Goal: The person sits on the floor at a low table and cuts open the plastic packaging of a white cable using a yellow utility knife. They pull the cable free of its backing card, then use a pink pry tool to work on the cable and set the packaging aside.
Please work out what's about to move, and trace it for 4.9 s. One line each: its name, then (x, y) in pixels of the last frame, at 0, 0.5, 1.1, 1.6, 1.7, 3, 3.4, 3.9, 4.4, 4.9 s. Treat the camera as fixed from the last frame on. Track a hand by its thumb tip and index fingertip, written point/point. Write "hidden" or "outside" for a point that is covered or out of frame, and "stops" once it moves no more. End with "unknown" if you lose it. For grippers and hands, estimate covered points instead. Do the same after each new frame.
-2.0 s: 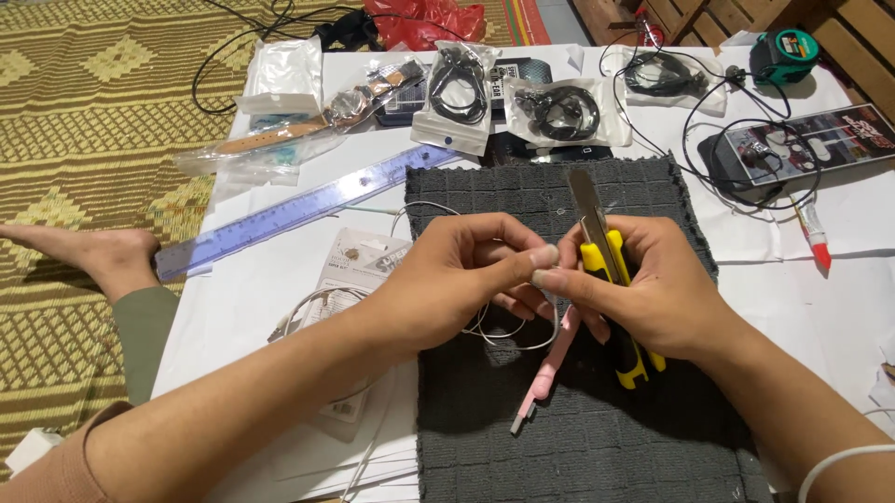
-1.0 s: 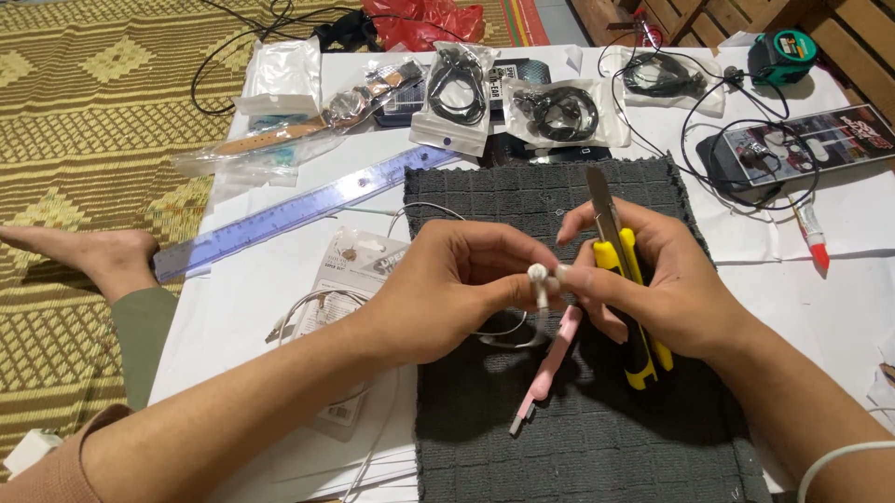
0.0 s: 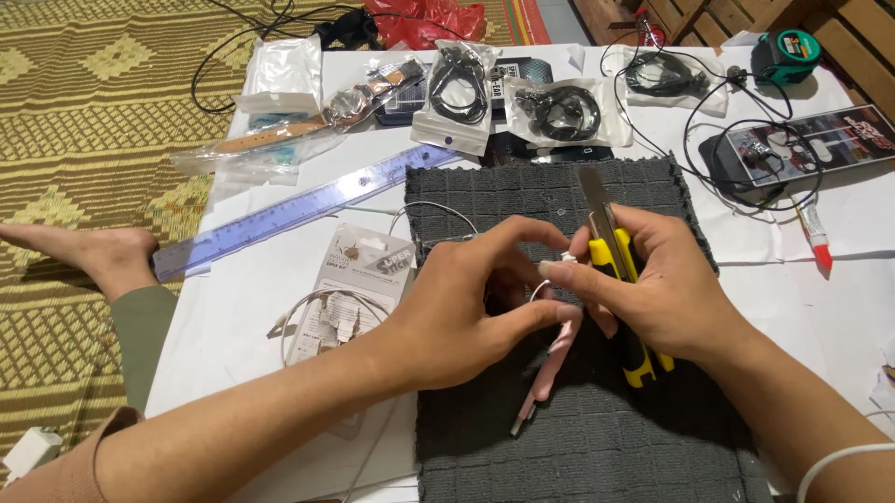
yellow and black utility knife: (617, 284) (607, 291) (615, 288) (650, 228) (636, 237) (626, 313) (625, 310) (624, 308) (615, 308) (622, 304)
white cable: (554, 272) (546, 282) (537, 276) (538, 268) (538, 265) (531, 261) (531, 259) (528, 257) (524, 254) (533, 263)
left hand: (557, 317)/(561, 256) (550, 294)/(568, 270) (552, 301)/(571, 265) (557, 293)/(563, 257) (556, 292)/(565, 254) (544, 290)/(557, 263) (547, 288)/(559, 264) (543, 284)/(555, 264) (544, 282)/(553, 252) (547, 289)/(559, 252)
right hand: (556, 279)/(574, 268) (550, 293)/(560, 275) (565, 284)/(563, 271) (622, 231)/(631, 175) (611, 237)/(617, 184) (600, 285)/(575, 293) (598, 286)/(574, 292) (590, 289)/(563, 292) (586, 285)/(570, 293) (596, 286)/(570, 287)

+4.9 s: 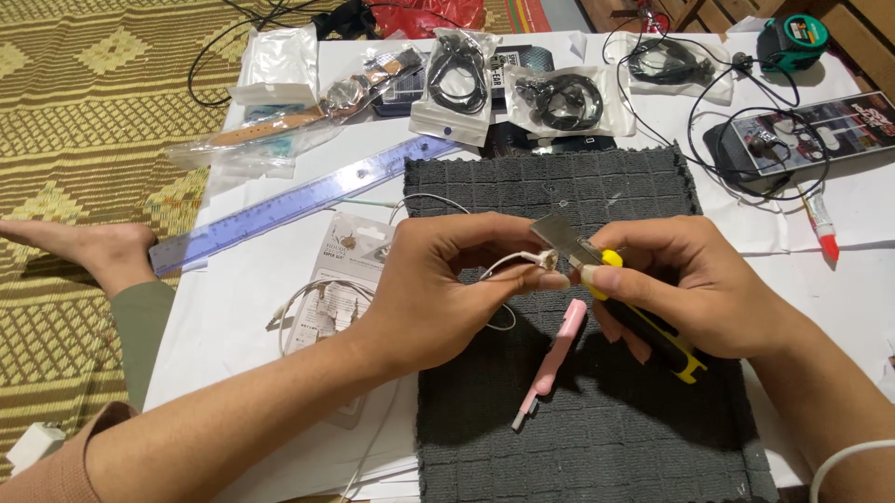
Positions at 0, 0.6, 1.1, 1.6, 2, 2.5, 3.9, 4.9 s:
left hand: (548, 285)/(560, 248) (548, 285)/(559, 251) (542, 285)/(554, 255) (544, 285)/(556, 260) (542, 285)/(554, 260) (542, 288)/(554, 263) (545, 277)/(561, 262) (541, 271)/(554, 288)

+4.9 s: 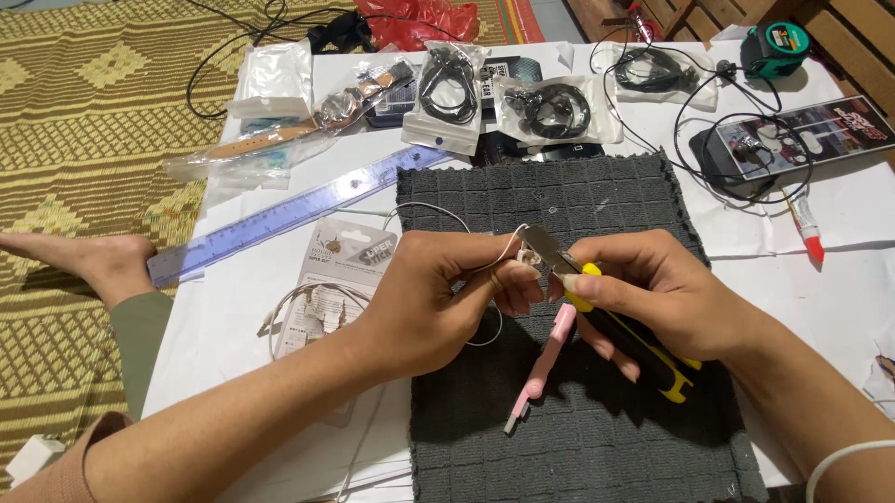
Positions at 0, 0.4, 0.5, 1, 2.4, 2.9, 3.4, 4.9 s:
yellow and black utility knife: (610, 313) (613, 317) (612, 317) (612, 311) (591, 199) stops
pink pry tool: (541, 367) (541, 367) (541, 367) (541, 367) (541, 367) (541, 367) (534, 386) (576, 266)
white cable: (520, 251) (524, 255) (526, 260) (522, 246) (564, 256) (569, 293) (513, 236) (508, 244)
left hand: (528, 276)/(541, 292) (522, 280)/(540, 291) (524, 281)/(545, 288) (528, 274)/(554, 267) (534, 283)/(533, 268) (546, 321)/(544, 287) (506, 241)/(505, 253) (504, 249)/(494, 261)
right hand: (581, 291)/(559, 299) (581, 290)/(562, 307) (580, 289)/(560, 304) (584, 276)/(562, 296) (569, 281)/(559, 257) (557, 312)/(538, 238) (522, 427)/(543, 361) (557, 272)/(567, 280)

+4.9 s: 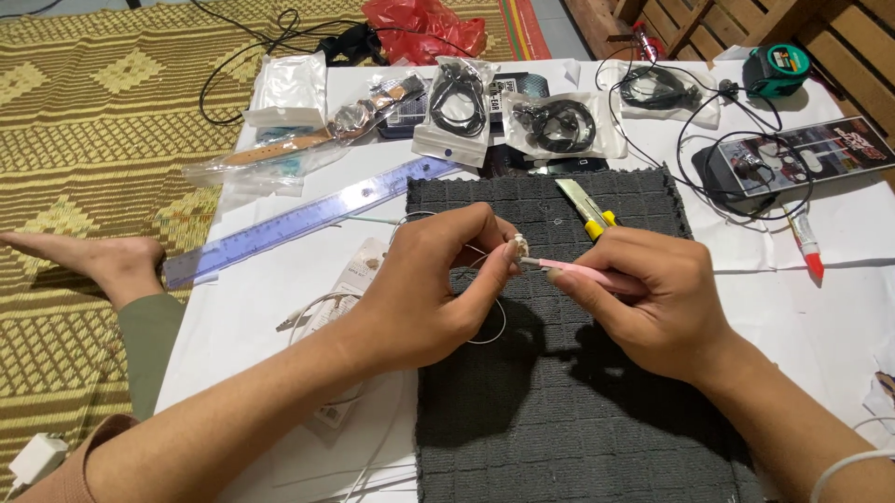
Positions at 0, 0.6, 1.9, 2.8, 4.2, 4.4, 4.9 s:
pink pry tool: (580, 274) (556, 244) (550, 265) stops
white cable: (515, 251) (452, 250) (478, 229) (499, 189) (518, 214) stops
cable packaging card: (343, 300) (345, 350) (327, 406) stops
clear lighter: hidden (461, 255) (588, 247) hidden hidden (598, 214) (583, 187)
left hand: (511, 256)/(501, 268) (459, 194)/(451, 200) (470, 227)/(465, 231) (500, 190)/(494, 199) (504, 219)/(504, 222) (506, 222)/(506, 223) (509, 225)/(506, 229)
right hand: (562, 280)/(571, 288) (557, 252)/(556, 238) (574, 201)/(575, 199) (585, 151)/(570, 171) (577, 200)/(579, 188) (562, 222)/(565, 192) (582, 180)/(586, 237)

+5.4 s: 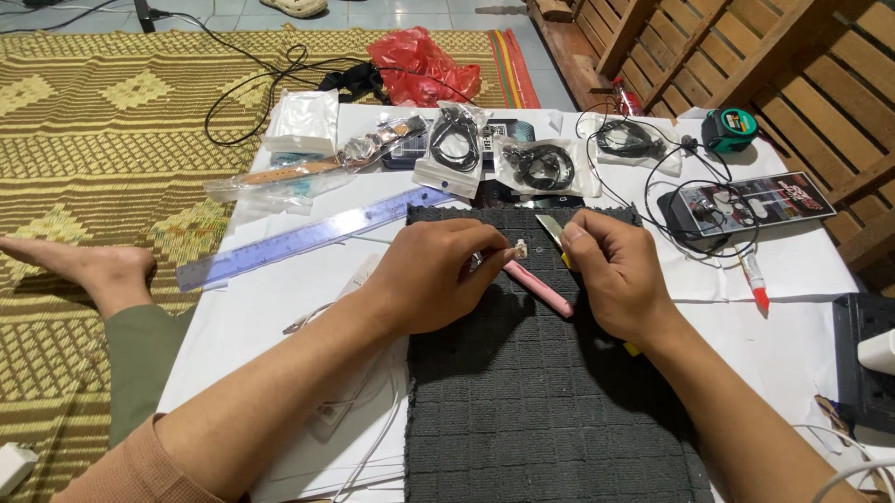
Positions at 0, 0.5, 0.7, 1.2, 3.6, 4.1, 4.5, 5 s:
pink pry tool: (534, 286) (534, 286) (534, 286) (534, 286) (534, 286) (534, 286) (527, 273) (552, 238)
white cable: (515, 250) (515, 252) (515, 252) (514, 251) (500, 222) (513, 248) (506, 237) (500, 232)
left hand: (503, 255)/(500, 257) (505, 255)/(499, 260) (505, 255)/(499, 260) (504, 254)/(498, 259) (496, 221)/(492, 226) (506, 249)/(497, 252) (500, 239)/(493, 244) (492, 239)/(488, 240)
right hand: (572, 222)/(574, 271) (576, 216)/(575, 266) (578, 214)/(575, 264) (582, 217)/(581, 266) (535, 461)/(559, 469) (532, 316)/(552, 291) (548, 287)/(570, 287) (551, 214)/(584, 259)

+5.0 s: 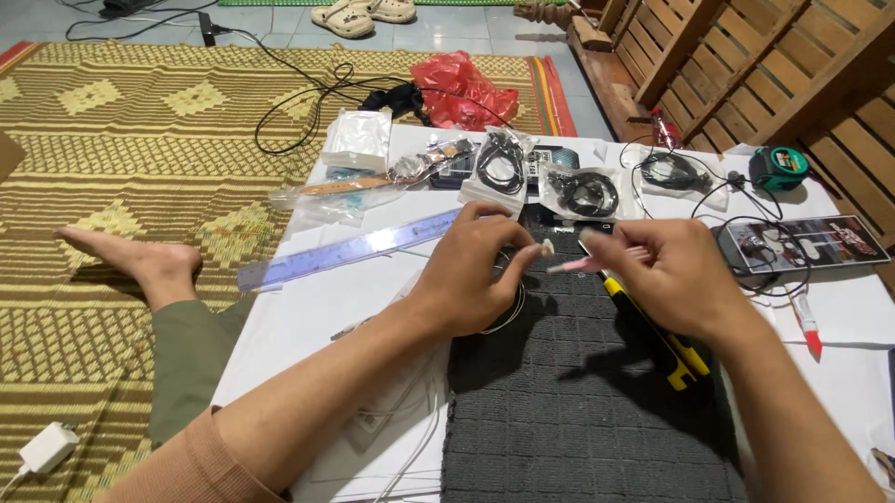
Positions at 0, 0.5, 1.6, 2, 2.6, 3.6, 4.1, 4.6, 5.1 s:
pink pry tool: (594, 261) (601, 253) (608, 252) (606, 255) (608, 257) (610, 255) (623, 242) (607, 255) (609, 252)
left hand: (531, 258)/(527, 259) (541, 255)/(523, 265) (537, 263)/(528, 266) (535, 259)/(529, 257) (539, 260)/(533, 258) (537, 250)/(530, 258) (540, 247)/(533, 251) stops
right hand: (592, 237)/(622, 283) (586, 236)/(628, 278) (590, 231)/(638, 275) (585, 234)/(632, 275) (584, 233)/(628, 278) (587, 232)/(630, 270) (597, 221)/(637, 265) (585, 227)/(629, 274) (588, 229)/(628, 275)

